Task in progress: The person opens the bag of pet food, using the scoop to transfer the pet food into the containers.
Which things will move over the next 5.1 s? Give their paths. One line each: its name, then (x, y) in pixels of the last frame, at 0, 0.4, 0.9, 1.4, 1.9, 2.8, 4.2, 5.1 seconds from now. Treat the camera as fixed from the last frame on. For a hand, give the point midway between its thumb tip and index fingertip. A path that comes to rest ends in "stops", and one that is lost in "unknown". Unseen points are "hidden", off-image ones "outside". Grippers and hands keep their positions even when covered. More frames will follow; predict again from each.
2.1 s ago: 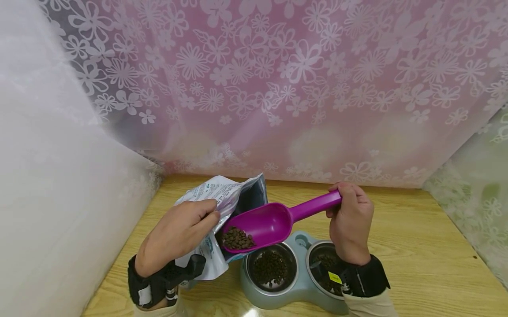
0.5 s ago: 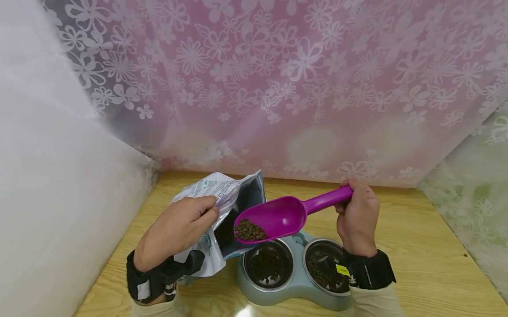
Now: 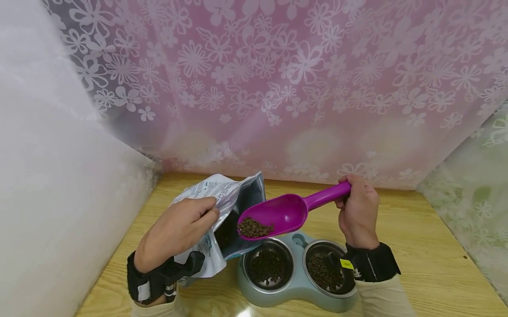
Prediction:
magenta plastic scoop: (294, 210) (306, 210) (359, 223) (394, 253) (392, 254) (357, 217) (317, 232) (308, 241)
left hand: (215, 216) (214, 215) (216, 215) (217, 215) (218, 215) (217, 215) (215, 216) (220, 227)
right hand: (348, 177) (358, 176) (414, 191) (456, 223) (450, 230) (405, 215) (325, 253) (221, 225)

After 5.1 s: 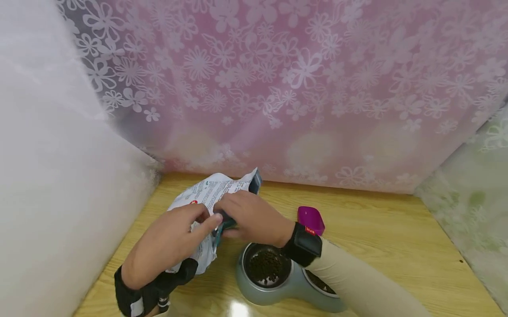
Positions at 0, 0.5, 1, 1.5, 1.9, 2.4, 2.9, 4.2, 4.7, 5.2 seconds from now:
teal and white pet food bag: (209, 220) (193, 222) (177, 225) (177, 227) (176, 226) (178, 227) (181, 226) (174, 214) (174, 214) hidden
left hand: (221, 224) (183, 205) (162, 210) (162, 215) (165, 206) (168, 211) (170, 215) (165, 202) (159, 199) unknown
right hand: (222, 223) (195, 196) (169, 205) (183, 201) (176, 205) (197, 200) (220, 190) (178, 164) (190, 148) unknown

